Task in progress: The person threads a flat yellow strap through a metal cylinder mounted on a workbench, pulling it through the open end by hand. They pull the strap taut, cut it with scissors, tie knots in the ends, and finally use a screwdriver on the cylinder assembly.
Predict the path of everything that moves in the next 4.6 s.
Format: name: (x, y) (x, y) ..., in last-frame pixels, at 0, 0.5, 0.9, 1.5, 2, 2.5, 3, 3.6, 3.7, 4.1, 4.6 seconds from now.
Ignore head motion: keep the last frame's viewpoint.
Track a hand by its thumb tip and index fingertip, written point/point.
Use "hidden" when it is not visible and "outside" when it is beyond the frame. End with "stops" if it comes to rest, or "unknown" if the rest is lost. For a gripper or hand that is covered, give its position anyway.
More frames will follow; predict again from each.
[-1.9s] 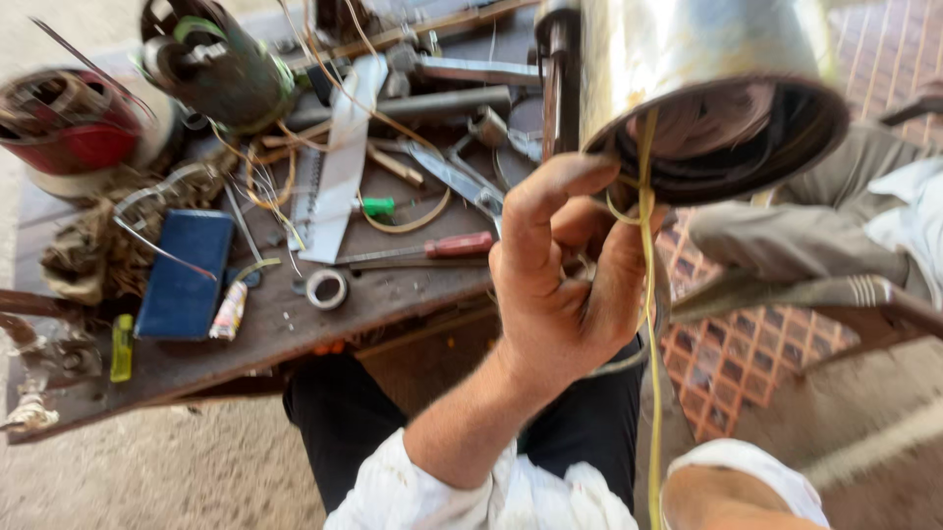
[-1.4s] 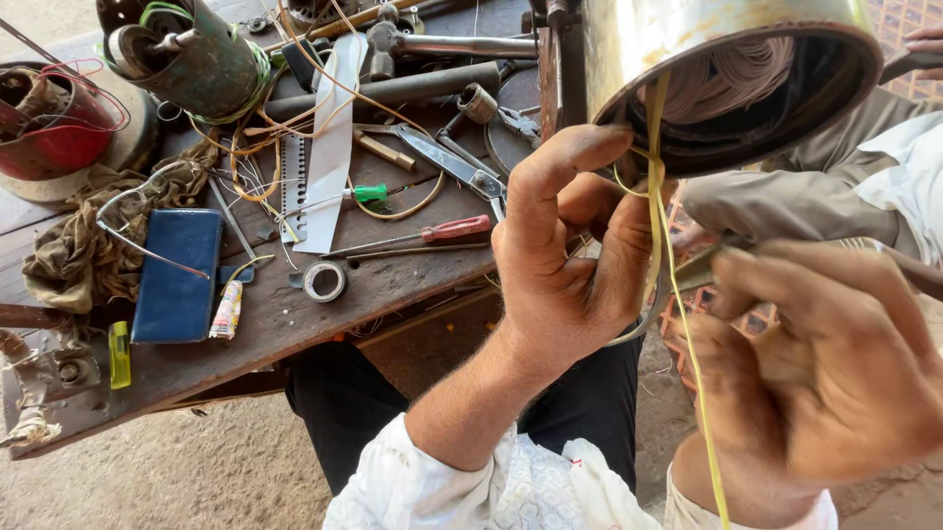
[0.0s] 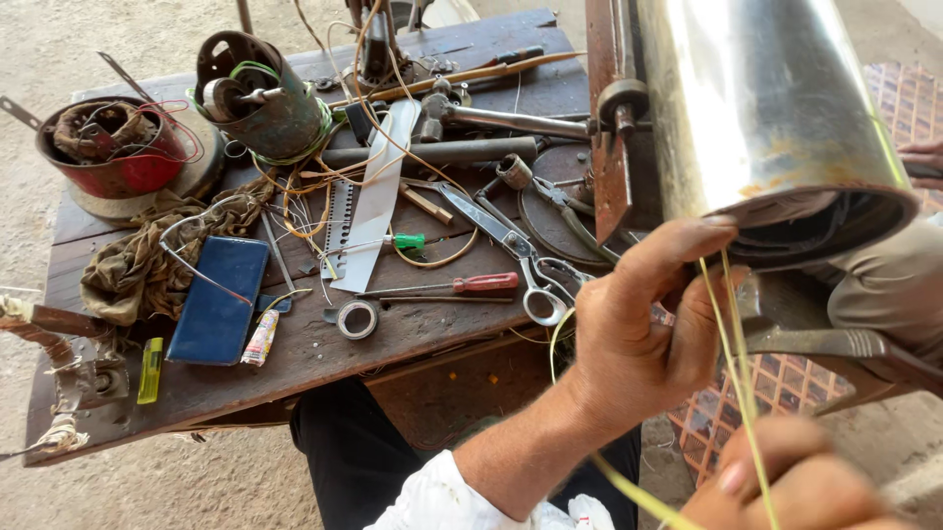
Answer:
flat yellow strap: (740, 375) (665, 333) (681, 367) (687, 321) (541, 292) (621, 306) (681, 276) (676, 294) (692, 300) (661, 381) (649, 373)
flat grey-brown cable: (719, 347) (719, 347) (719, 347) (700, 317) (698, 307) (746, 288) (734, 292) (763, 288) (823, 301) (778, 294) (729, 286)
left hand: (719, 272)/(700, 225) (720, 282)/(687, 245) (693, 382)/(706, 373) (658, 359)/(682, 334) (605, 296)/(638, 288) (614, 293)/(592, 218) (689, 227)/(684, 101) (713, 227)/(716, 100) (717, 220)/(715, 104) (738, 201)/(713, 110) (692, 200)/(705, 112)
right hand: (761, 455)/(756, 460) (617, 521)/(615, 526) outside (714, 364)/(658, 350) (711, 360)/(737, 328) (746, 305)/(767, 288) (701, 292)/(732, 285) (736, 283)/(803, 251) (756, 255)/(827, 213) (768, 202)/(820, 162) (783, 185)/(821, 146)

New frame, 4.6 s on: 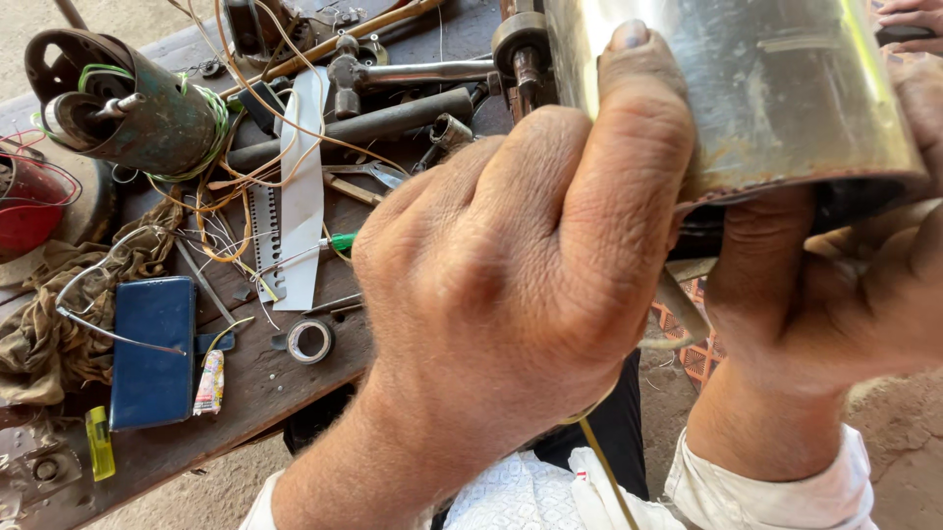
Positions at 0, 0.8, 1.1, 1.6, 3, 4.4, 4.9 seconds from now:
flat yellow strap: (594, 442) (599, 444) (618, 445) (637, 442) (599, 328) (584, 330) (628, 343)
flat grey-brown cable: (684, 306) (684, 306) (684, 306) (701, 288) (700, 282) (665, 288) (664, 306)
left hand: (623, 188)/(618, 65) (555, 202)/(554, 62) (550, 205)/(555, 68) (569, 196)/(573, 69) (629, 190)/(578, 172) (547, 310)/(527, 275) (628, 424)/(641, 394)
right hand: (746, 132)/(790, 64) (761, 162)/(778, 102) (773, 165)/(783, 103) (693, 307)/(810, 203) (743, 230)/(791, 149) (736, 227)/(728, 168) (706, 332)/(671, 297)

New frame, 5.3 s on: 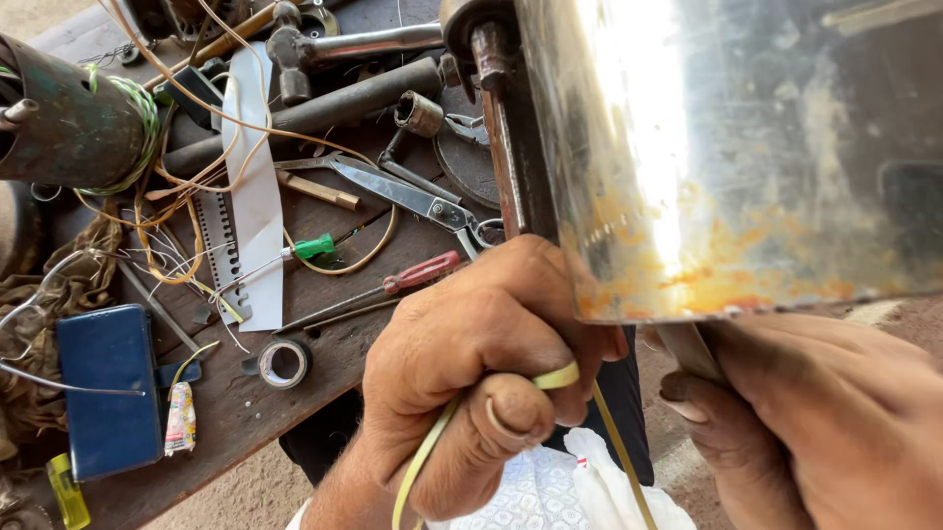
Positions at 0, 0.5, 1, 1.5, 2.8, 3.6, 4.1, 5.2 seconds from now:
flat yellow strap: (553, 378) (470, 414) (670, 339) (680, 362) (565, 334) (674, 383) (662, 423) (657, 425)
flat grey-brown cable: (690, 350) (705, 321) (727, 282) (734, 298) (703, 285) (737, 224) (712, 260) (711, 225)
left hand: (532, 414)/(566, 403) (567, 380)/(580, 376) (565, 320)/(580, 316) (591, 371)/(591, 352) (652, 310)/(570, 302) (624, 206)/outside (632, 240)/outside (591, 275)/(486, 126)
right hand: (684, 381)/(696, 319) (742, 329)/(776, 302) (696, 435)/(713, 414) (661, 291)/(762, 222) (799, 307)/(768, 276) (762, 314)/(843, 190) (780, 311)/(784, 281) (800, 296)/(799, 234)

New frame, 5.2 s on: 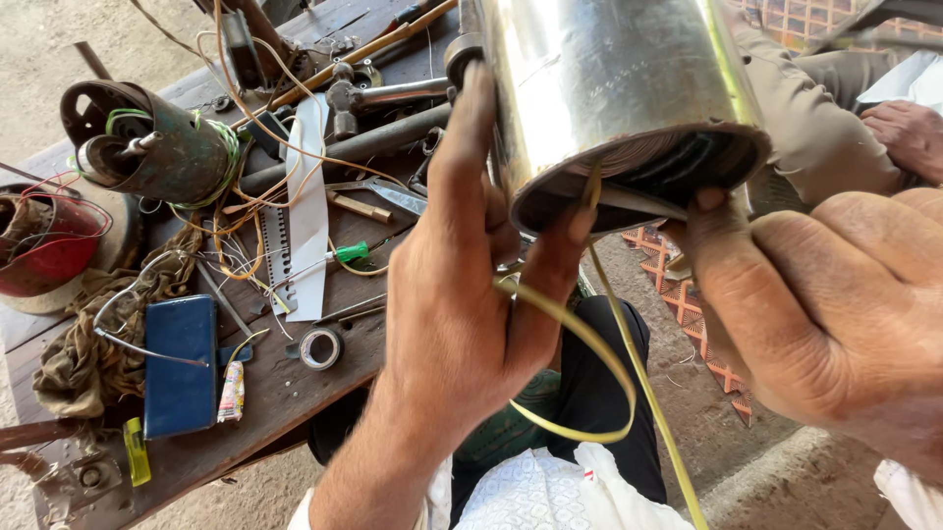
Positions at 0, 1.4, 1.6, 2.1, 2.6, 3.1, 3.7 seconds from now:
flat yellow strap: (597, 342) (564, 271) (572, 255) (570, 281) (534, 301) (541, 273) (520, 263)
flat grey-brown cable: (648, 205) (644, 216) (687, 249) stops
left hand: (551, 235)/(470, 124) (557, 389)/(579, 402) (554, 360)/(570, 378) (540, 391)/(578, 428) (502, 384)/(528, 397) (508, 381)/(530, 383) (560, 384)/(551, 377)
right hand: (715, 254)/(700, 201) (632, 208)/(608, 148) (635, 217)/(607, 154) (618, 213)/(607, 152) (617, 362)/(649, 358) (532, 441)/(540, 409) (883, 419)/(724, 317)

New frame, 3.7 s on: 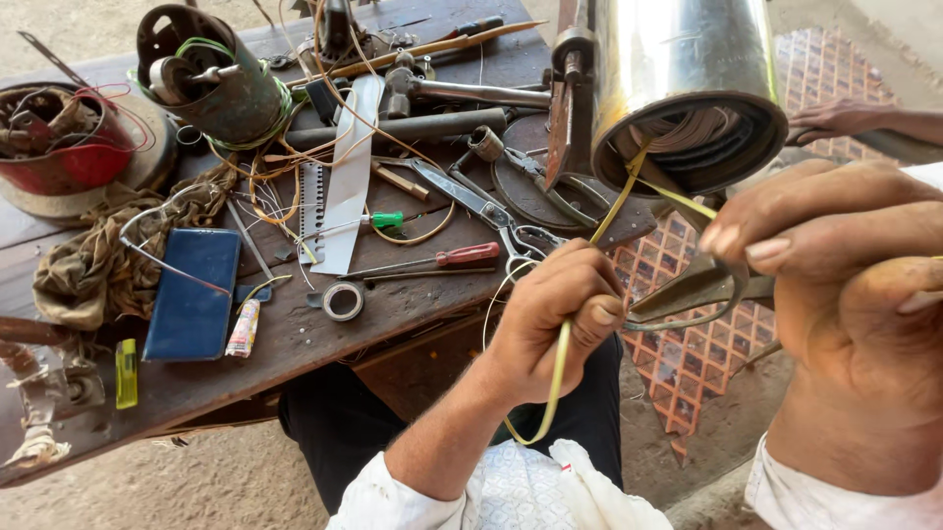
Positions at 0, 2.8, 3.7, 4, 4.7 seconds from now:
flat yellow strap: (616, 209) (662, 354) (654, 340) (687, 360) (612, 331)
right hand: (902, 290)/(776, 257) (759, 295)/(682, 342) (768, 297)/(702, 341) (805, 316)/(713, 347) (710, 289)/(712, 272)

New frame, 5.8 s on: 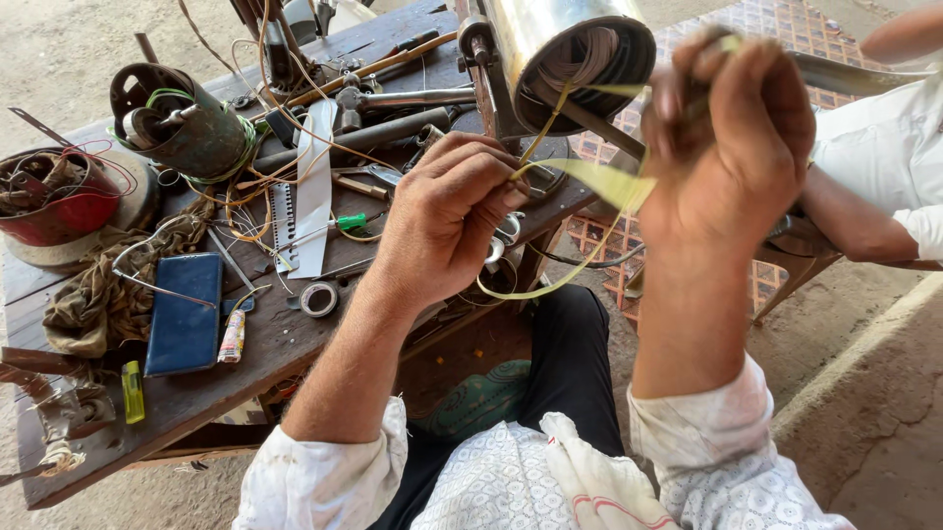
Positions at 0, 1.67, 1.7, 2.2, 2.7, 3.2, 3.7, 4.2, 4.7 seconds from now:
flat yellow strap: (575, 169) (602, 273) (604, 275) (582, 268) (583, 282) (581, 219) (568, 148) (570, 188) (557, 126)
left hand: (522, 190)/(519, 180) (528, 178)/(547, 170) (526, 180)/(544, 168) (524, 194)/(542, 209) (518, 155)/(527, 155) (563, 132)/(552, 177) (558, 119)/(569, 158) (563, 125)/(567, 172) (557, 153)/(539, 196)

